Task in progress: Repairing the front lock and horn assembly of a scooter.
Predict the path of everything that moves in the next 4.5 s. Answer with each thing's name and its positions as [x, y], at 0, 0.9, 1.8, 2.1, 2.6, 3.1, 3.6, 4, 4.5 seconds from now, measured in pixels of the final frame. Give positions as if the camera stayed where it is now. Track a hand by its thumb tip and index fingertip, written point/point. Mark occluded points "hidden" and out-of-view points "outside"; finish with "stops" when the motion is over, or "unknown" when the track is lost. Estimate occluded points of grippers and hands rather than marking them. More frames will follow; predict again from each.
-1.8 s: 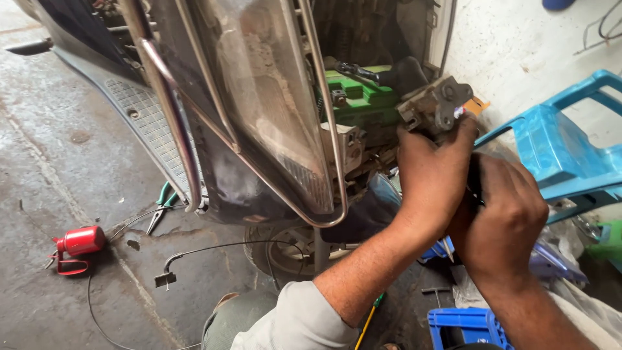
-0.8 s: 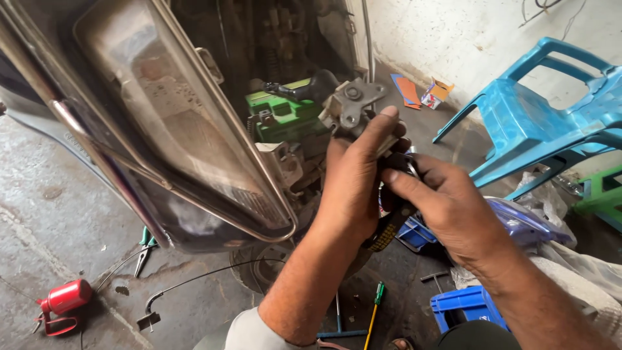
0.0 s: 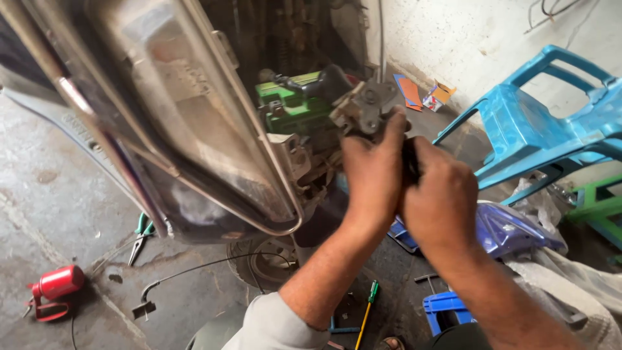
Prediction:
metal ignition lock assembly: [369, 112] [377, 99] [380, 102] [386, 102] [381, 103] [375, 100] [373, 98] [376, 99] [378, 102]
key with black strap keychain: [409, 165] [458, 127] [466, 130] [474, 135] [469, 136] [469, 132] [467, 131] [464, 130] [462, 138]
left hand: [399, 115]/[392, 113] [417, 109]/[388, 103] [423, 116]/[406, 113] [427, 115]/[411, 116] [418, 117]/[393, 109] [414, 114]/[391, 108] [412, 114]/[386, 108] [415, 112]/[391, 111] [416, 118]/[389, 110]
right hand: [413, 169]/[410, 157] [447, 132]/[442, 122] [451, 136]/[443, 121] [455, 133]/[446, 132] [453, 143]/[443, 130] [453, 142]/[443, 135] [451, 140]/[440, 131] [443, 135]/[436, 127] [446, 149]/[434, 127]

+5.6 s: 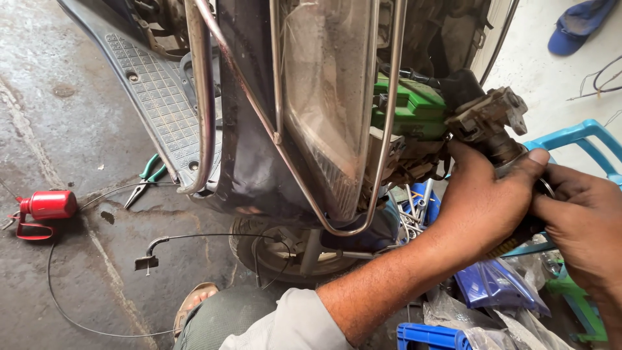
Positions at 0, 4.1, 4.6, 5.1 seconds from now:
metal ignition lock assembly: [492, 128] hidden [349, 78] [349, 78]
key with black strap keychain: [542, 192] hidden hidden [426, 173]
red oil can: [51, 205] [61, 316] [67, 347] [228, 336]
left hand: [540, 154]/[495, 137] [112, 319]/[96, 313] [61, 346]/[28, 323] unknown

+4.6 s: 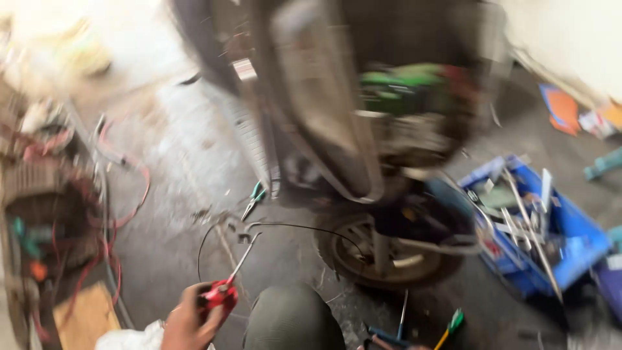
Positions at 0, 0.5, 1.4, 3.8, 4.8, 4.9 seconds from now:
metal ignition lock assembly: [416, 134] [416, 134] [416, 134] [529, 126] [540, 139] [543, 143]
red oil can: [220, 296] [294, 316] outside [453, 305] [429, 238] [426, 237]

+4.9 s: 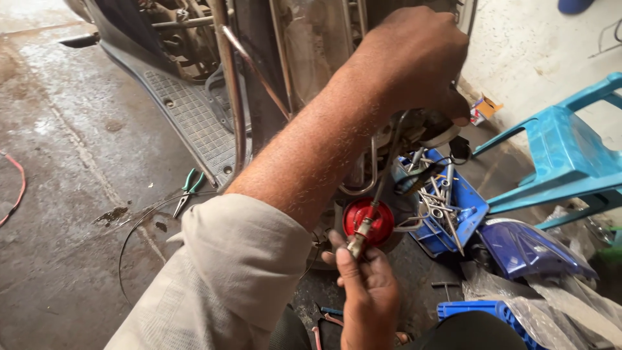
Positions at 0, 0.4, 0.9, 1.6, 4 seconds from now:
metal ignition lock assembly: [434, 126] [434, 125] [445, 116] [453, 103] [418, 133]
red oil can: [367, 223] [363, 221] [362, 220] [372, 219] [319, 301]
left hand: [461, 124]/[433, 79] [459, 123]/[434, 79] [474, 104]/[434, 73] [484, 79]/[440, 51] [455, 105]/[437, 89]
right hand: [343, 251]/[348, 240] [334, 247]/[338, 238] [351, 244]/[344, 236] [360, 243]/[350, 235] [329, 307]/[329, 305]

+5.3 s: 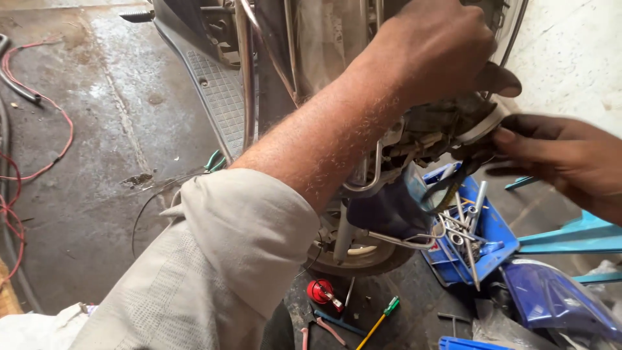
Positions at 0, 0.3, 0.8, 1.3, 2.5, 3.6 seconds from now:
key with black strap keychain: [481, 151] [503, 153] [512, 148] [515, 144] [516, 145] [517, 136]
left hand: [512, 91]/[462, 60] [509, 93]/[454, 67] [509, 90]/[446, 64] [510, 92]/[453, 62] [512, 85]/[446, 71] [514, 80]/[449, 68]

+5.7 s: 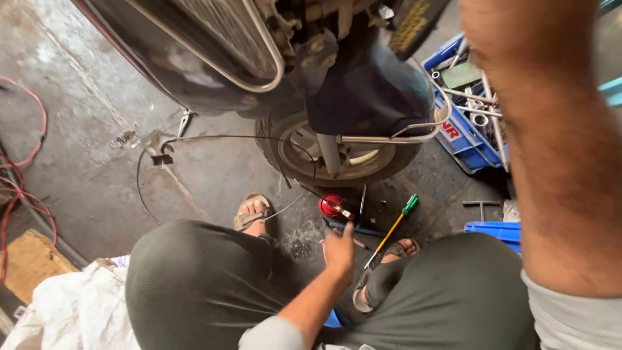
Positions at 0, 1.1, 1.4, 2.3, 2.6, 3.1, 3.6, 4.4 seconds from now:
key with black strap keychain: hidden [437, 23] [461, 16] [481, 9] [477, 12] [470, 19] [440, 37] [453, 30]
red oil can: [332, 206] [343, 243] [336, 230] [318, 278] [272, 241] [308, 194] [322, 183] [327, 161]
left hand: [345, 220]/[326, 219] [362, 235]/[358, 237] [347, 229]/[343, 234] [314, 306]/[326, 294] [254, 299]/[287, 261] [292, 237]/[334, 212] [308, 226]/[347, 198] [319, 217]/[348, 180]

